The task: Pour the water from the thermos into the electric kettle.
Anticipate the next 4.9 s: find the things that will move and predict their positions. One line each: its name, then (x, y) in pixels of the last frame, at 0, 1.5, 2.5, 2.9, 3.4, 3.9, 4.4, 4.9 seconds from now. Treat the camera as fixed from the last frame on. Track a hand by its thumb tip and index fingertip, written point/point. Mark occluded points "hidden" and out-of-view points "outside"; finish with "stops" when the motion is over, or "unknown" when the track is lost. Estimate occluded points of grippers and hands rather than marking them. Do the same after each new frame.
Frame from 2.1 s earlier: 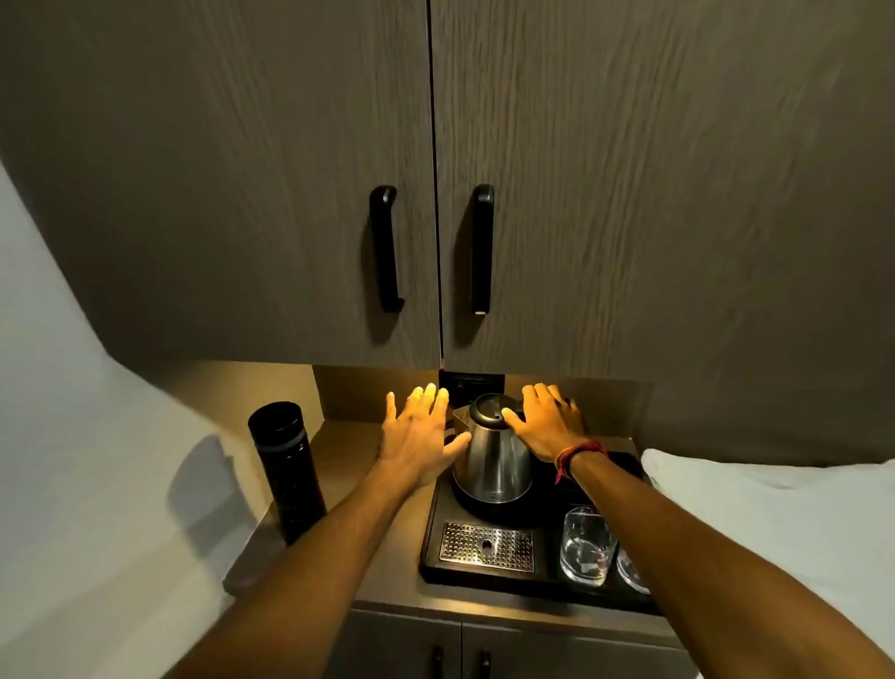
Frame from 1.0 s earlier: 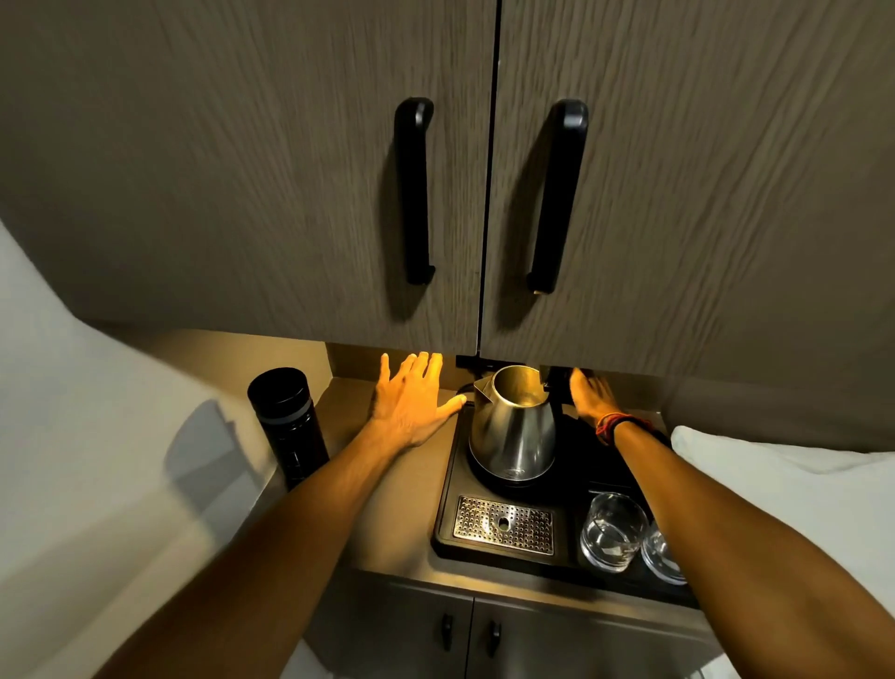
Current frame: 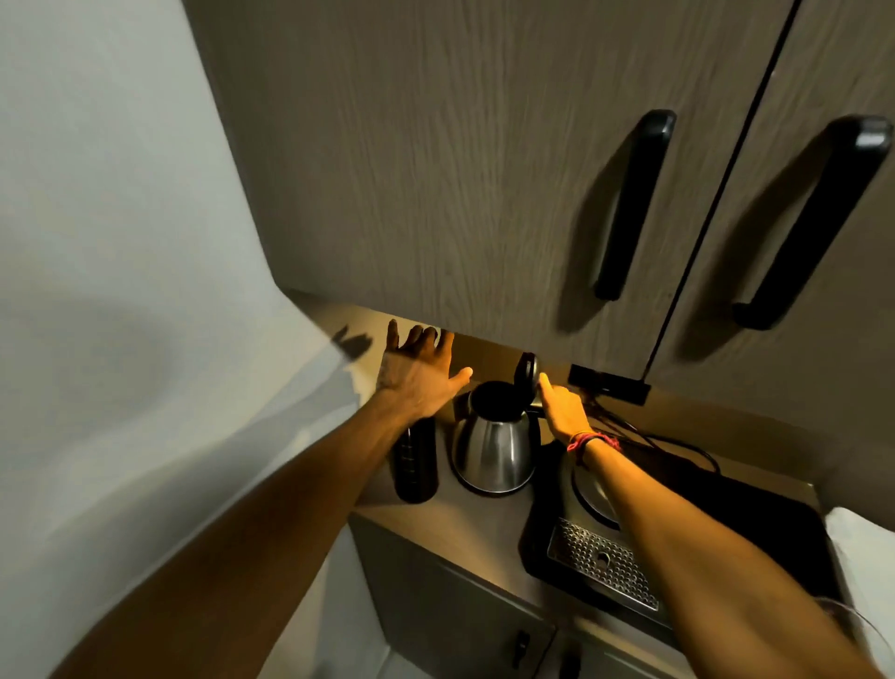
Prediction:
tall black thermos: (414, 451) (414, 451) (411, 440) (415, 445) (422, 434) (399, 430) stops
left hand: (465, 372)/(445, 325) (479, 548)/(465, 491) (440, 433)/(403, 400) (446, 435)/(413, 404) (454, 436)/(426, 395) (447, 438)/(430, 393) (440, 437)/(426, 389) (440, 432)/(427, 386)
right hand: (552, 391)/(558, 374) (532, 392)/(536, 367) (537, 417)/(535, 379) (534, 420)/(532, 387) (534, 421)/(532, 389) (532, 421)/(531, 386) (532, 415)/(532, 387) (532, 406)/(537, 389)

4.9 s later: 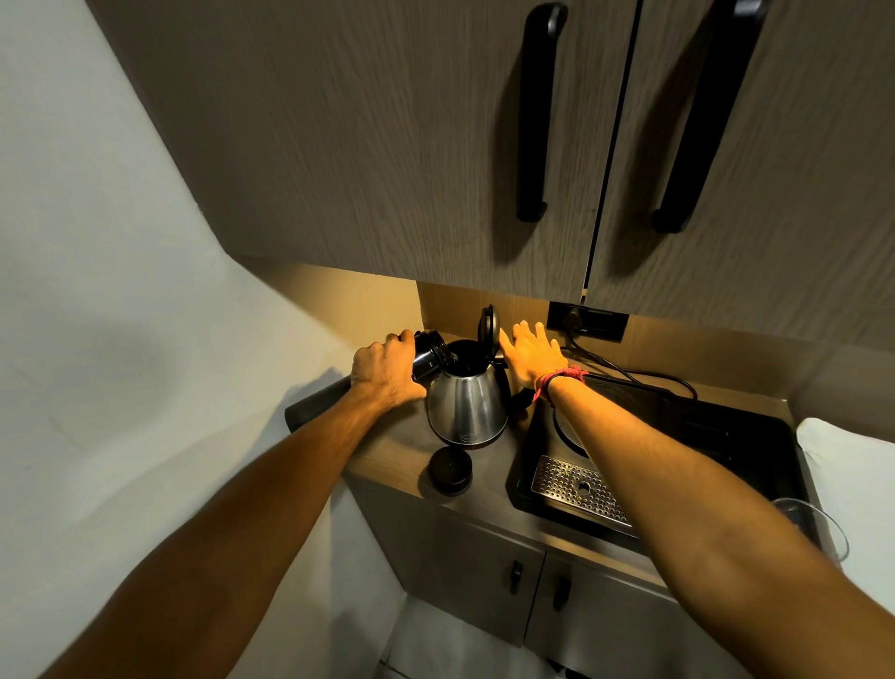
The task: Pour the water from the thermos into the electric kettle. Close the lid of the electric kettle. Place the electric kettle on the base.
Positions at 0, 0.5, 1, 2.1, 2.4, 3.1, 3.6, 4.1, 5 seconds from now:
tall black thermos: (369, 382) (372, 380) (407, 379) (382, 393) (378, 391) (378, 391) (382, 397) (384, 396) (384, 382)
round black thermos cap: (449, 469) (449, 469) (449, 469) (449, 469) (442, 473) (449, 409) (380, 332) (383, 336) (374, 337)
left hand: (418, 385)/(402, 341) (422, 382)/(406, 340) (443, 367)/(412, 340) (413, 413)/(367, 390) (419, 489)/(408, 467) (463, 423)/(441, 376) (396, 346)/(370, 319) (385, 372)/(407, 298) (489, 405)/(465, 348)
right hand: (507, 351)/(513, 335) (507, 356)/(510, 336) (504, 358)/(502, 338) (439, 376)/(440, 349) (449, 458)/(448, 442) (475, 400)/(477, 367) (361, 393)/(387, 355) (382, 396)/(408, 335) (514, 367)/(514, 356)

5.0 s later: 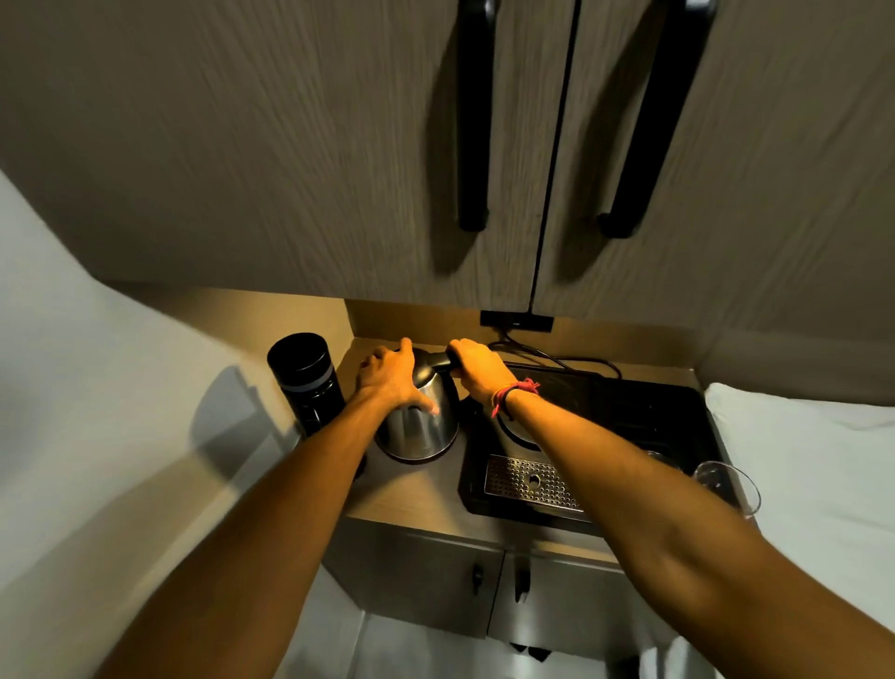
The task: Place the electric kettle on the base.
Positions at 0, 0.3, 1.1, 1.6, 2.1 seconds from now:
stainless steel electric kettle: (418, 412) (446, 379) (552, 391) stops
left hand: (434, 414)/(402, 356) (471, 378)/(438, 322) (579, 396)/(551, 325) (571, 400)/(539, 314) (571, 406)/(535, 313)
right hand: (455, 371)/(454, 359) (503, 343)/(497, 335) (609, 362)/(610, 339) (616, 392)/(628, 332) (617, 397)/(631, 329)

